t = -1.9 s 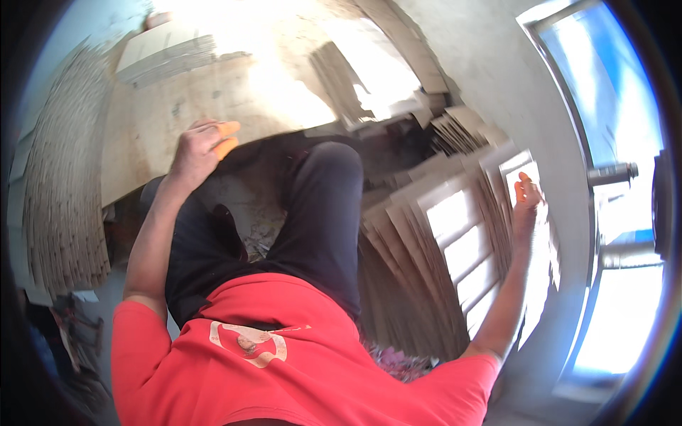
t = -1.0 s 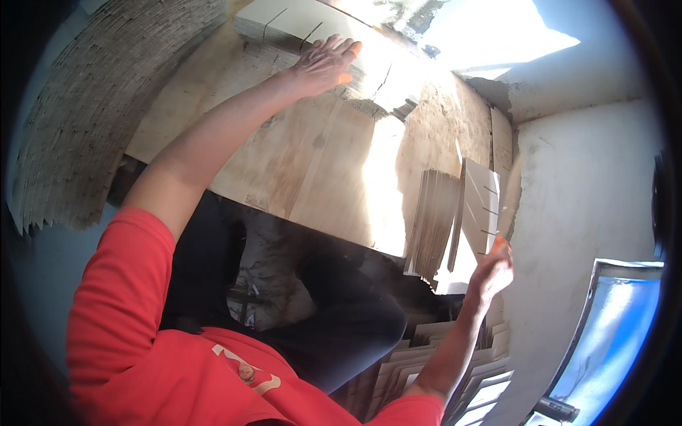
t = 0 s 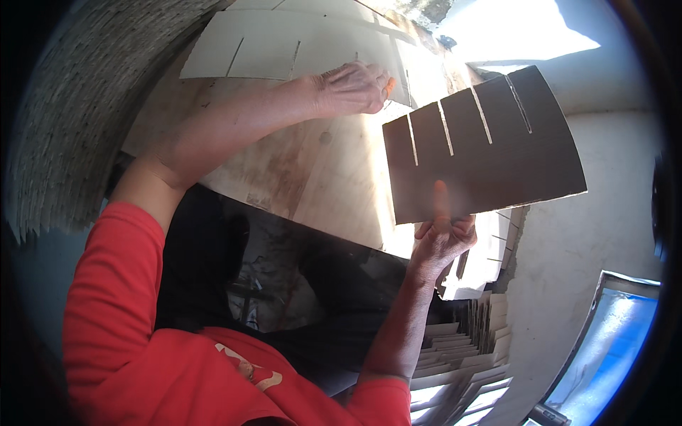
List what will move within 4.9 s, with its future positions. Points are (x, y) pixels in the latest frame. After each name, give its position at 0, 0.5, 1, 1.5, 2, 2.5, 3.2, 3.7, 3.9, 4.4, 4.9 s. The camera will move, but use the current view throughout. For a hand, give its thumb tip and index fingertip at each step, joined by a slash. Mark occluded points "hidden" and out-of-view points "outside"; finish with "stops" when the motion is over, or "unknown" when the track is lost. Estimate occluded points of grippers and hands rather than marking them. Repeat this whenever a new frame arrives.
short slotted cardboard divider: (485, 149) (481, 140) (465, 132) (461, 128) (452, 113) (452, 130) (451, 132) (450, 134) (453, 131) (462, 142) (465, 144)
long slotted cardboard strip: (304, 48) (294, 95) (298, 158) (300, 157) (301, 176) hidden hidden hidden hidden hidden hidden
long slotted cardboard strip: hidden (331, 23) (331, 23) (319, 37) (298, 85) (314, 158) (315, 154) (314, 159) (314, 167) hidden hidden
long slotted cardboard strip: hidden hidden hidden hidden (341, 24) (341, 24) (324, 24) (311, 38) (323, 51) (311, 127) (331, 147)
left hand: (362, 87)/(376, 80) (356, 144)/(374, 133) (375, 91)/(377, 61) (361, 76)/(369, 69) (351, 131)/(374, 116) (382, 92)/(381, 61) (365, 66)/(378, 57) (370, 82)/(389, 71) (375, 102)/(394, 93) (369, 194)/(384, 179) (365, 65)/(366, 56)
right hand: (442, 190)/(440, 195) (429, 183)/(431, 184) (408, 174)/(409, 176) (400, 167)/(402, 170) (411, 169)/(415, 170) (427, 177)/(427, 177) (427, 177)/(432, 170) (428, 176)/(432, 169) (425, 174)/(429, 169) (442, 182)/(442, 189) (440, 185)/(440, 191)

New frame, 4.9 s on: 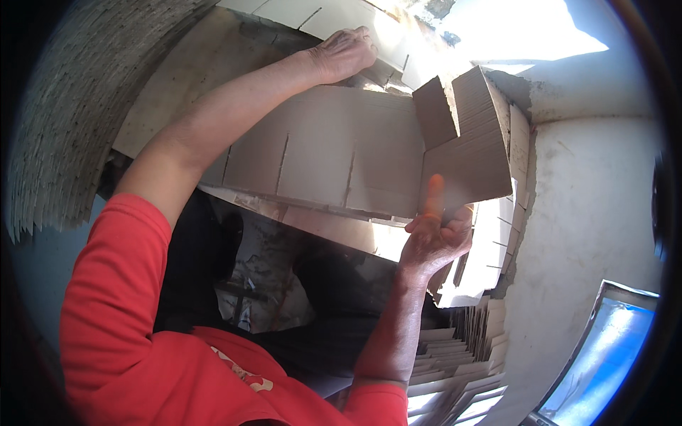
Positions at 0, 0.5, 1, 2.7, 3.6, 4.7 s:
short slotted cardboard divider: (465, 144) (430, 129) (453, 132) (391, 210) (403, 288) (403, 288)
long slotted cardboard strip: hidden hidden hidden (278, 194) (175, 230) (175, 230)
long slotted cardboard strip: (314, 147) (309, 163) (308, 154) (279, 164) (157, 201) (157, 201)
long slotted cardboard strip: (325, 18) (299, 45) (298, 21) (287, 112) (281, 119) (281, 119)
short slotted cardboard divider: (490, 240) (490, 240) (490, 240) (490, 240) (496, 222) (439, 200)
left hand: (359, 59)/(361, 51) (409, 70)/(406, 63) (382, 60)/(400, 46) (256, 130)/(247, 120) (217, 161)/(224, 127) (253, 202)/(257, 192)
right hand: (435, 188)/(435, 195) (403, 177)/(415, 164) (428, 188)/(432, 172) (430, 165)/(433, 146) (468, 229)/(467, 240) (494, 270)/(526, 228)

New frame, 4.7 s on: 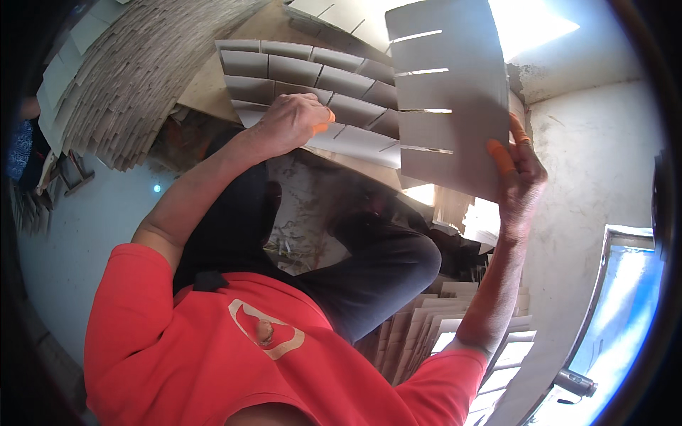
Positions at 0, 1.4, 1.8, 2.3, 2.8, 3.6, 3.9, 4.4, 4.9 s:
long slotted cardboard strip: (320, 55) (337, 65) (332, 55) (327, 44) stops
short slotted cardboard divider: (450, 98) (408, 99) (387, 84) (390, 80) (405, 100) (401, 110) stops
short slotted cardboard divider: hidden hidden hidden hidden hidden (494, 169) (487, 159) (433, 76) (391, 69)
left hand: (324, 126)/(327, 118) (328, 53)/(328, 51) (337, 60)/(336, 54) (345, 116)/(334, 115) (359, 121)/(346, 120) (308, 120)/(323, 93) (303, 119)/(315, 92) (307, 120)/(313, 107) (312, 119)/(318, 108)
right hand: (495, 145)/(507, 118) (446, 113)/(449, 93) (407, 125)/(403, 96) (416, 73)/(405, 120) (391, 87)/(390, 98) (459, 196)/(484, 199) (474, 192)/(480, 197) (472, 134)/(500, 94) (425, 114)/(447, 71)

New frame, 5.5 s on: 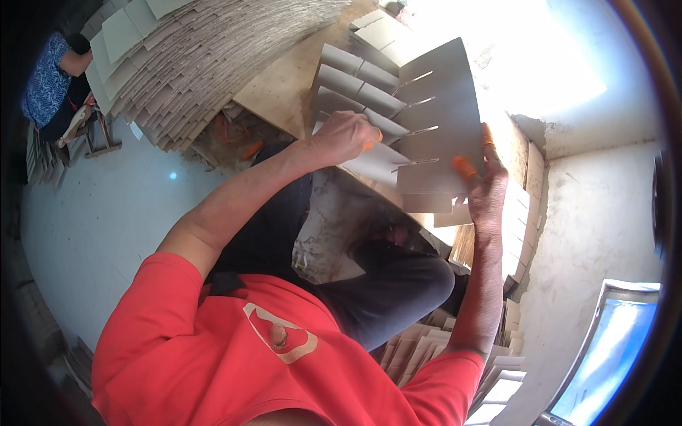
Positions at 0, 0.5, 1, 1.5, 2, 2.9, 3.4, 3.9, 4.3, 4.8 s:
short slotted cardboard divider: (474, 167) (474, 167) (474, 167) (474, 167) (474, 167) (474, 167) (474, 167) (469, 177) (465, 183) (486, 205)
long slotted cardboard strip: (378, 99) (378, 99) (378, 99) (378, 99) (378, 99) (378, 99) (378, 99) (391, 105) (401, 110) hidden
long slotted cardboard strip: (375, 75) (375, 75) (375, 75) (375, 75) (375, 75) (375, 75) (375, 75) (394, 86) (409, 95) hidden
short slotted cardboard divider: (453, 159) (453, 159) (453, 159) (453, 159) (453, 159) (453, 159) (453, 159) (439, 175) (429, 186) (451, 199)
short slotted cardboard divider: (439, 119) (418, 119) (408, 142) (408, 142) (408, 142) (408, 142) (408, 142) (407, 162) (406, 177) hidden
short slotted cardboard divider: (516, 224) (516, 224) (516, 224) (516, 224) (511, 210) (393, 96) (378, 96) (331, 84) (340, 144) hidden
left hand: (370, 144)/(376, 137) (370, 141)/(377, 136) (373, 148)/(381, 133) (354, 137)/(365, 116) (338, 136)/(346, 111) (339, 133)/(345, 125) (340, 133)/(346, 125) (347, 133)/(348, 131) (355, 134)/(358, 125) (363, 120)/(382, 89)
right hand: (463, 160)/(482, 123) (440, 143)/(435, 140) (442, 180)/(461, 164) (480, 226)/(488, 233) (495, 236)/(499, 241) (464, 135)/(474, 106) (439, 121)/(442, 95) (399, 95)/(377, 126) (389, 130)/(399, 112) (391, 138)/(410, 114)

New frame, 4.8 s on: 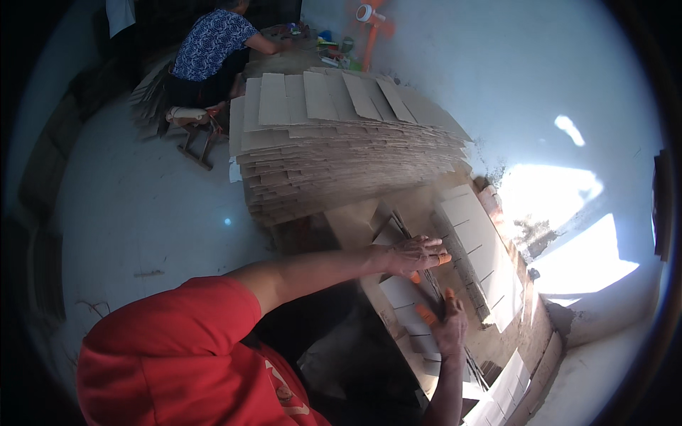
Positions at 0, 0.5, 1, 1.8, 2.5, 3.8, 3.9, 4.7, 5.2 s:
short slotted cardboard divider: (484, 383) (493, 408) outside hidden hidden hidden hidden hidden hidden
long slotted cardboard strip: (413, 317) (414, 311) (472, 343) outside hidden hidden hidden hidden hidden
short slotted cardboard divider: (458, 364) (473, 376) (490, 391) hidden hidden hidden hidden hidden hidden
short slotted cardboard divider: (503, 392) (503, 392) (503, 392) (503, 392) (503, 392) (512, 366) (511, 362) (515, 351) (505, 345)
long slotted cardboard strip: (482, 253) (482, 253) (482, 253) (482, 253) (482, 253) (490, 252) (489, 252) (482, 283) (463, 302)
left hand: (417, 283)/(443, 263) (409, 288)/(413, 282) (421, 329)/(439, 327) (402, 398)/(424, 404) (409, 357)/(427, 354) (491, 285)/(486, 282) (491, 283)/(489, 281) (458, 321)/(468, 322) (479, 301)/(493, 287)
right hand: (431, 306)/(455, 291) (423, 318)/(432, 314) (435, 354)/(460, 333) unknown

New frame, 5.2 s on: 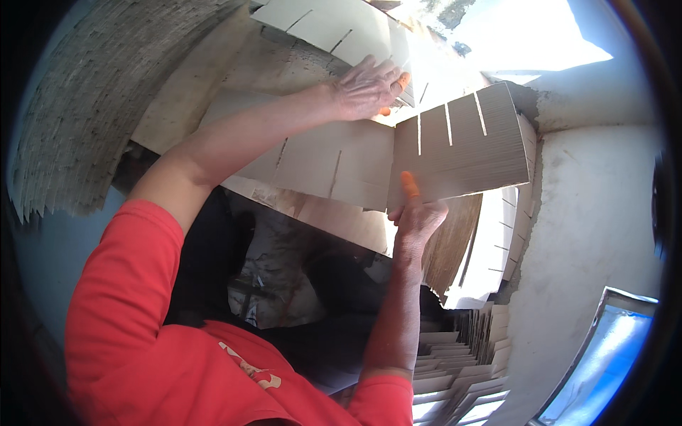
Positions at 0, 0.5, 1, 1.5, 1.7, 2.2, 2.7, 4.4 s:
long slotted cardboard strip: (304, 154) (306, 155) (299, 173) hidden hidden hidden hidden hidden
long slotted cardboard strip: (341, 30) (323, 36) (316, 70) (324, 164) (326, 145) (328, 149) (326, 174) hidden
long slotted cardboard strip: hidden hidden (351, 23) (351, 23) (351, 23) (324, 32) (342, 54) (350, 159)
left hand: (387, 105)/(399, 79) (371, 84)/(391, 73) (356, 125)/(360, 120) (393, 118)/(394, 85) (370, 63)/(379, 44) (375, 71)/(375, 66) (384, 105)/(404, 97) (399, 67)/(386, 58)
right hand: (407, 173)/(406, 178) (408, 171)/(408, 177) (421, 171)/(420, 175) (429, 175)/(424, 180) (426, 173)/(420, 179) (424, 174)/(418, 179) (422, 172)/(419, 178) (436, 184)/(439, 183)

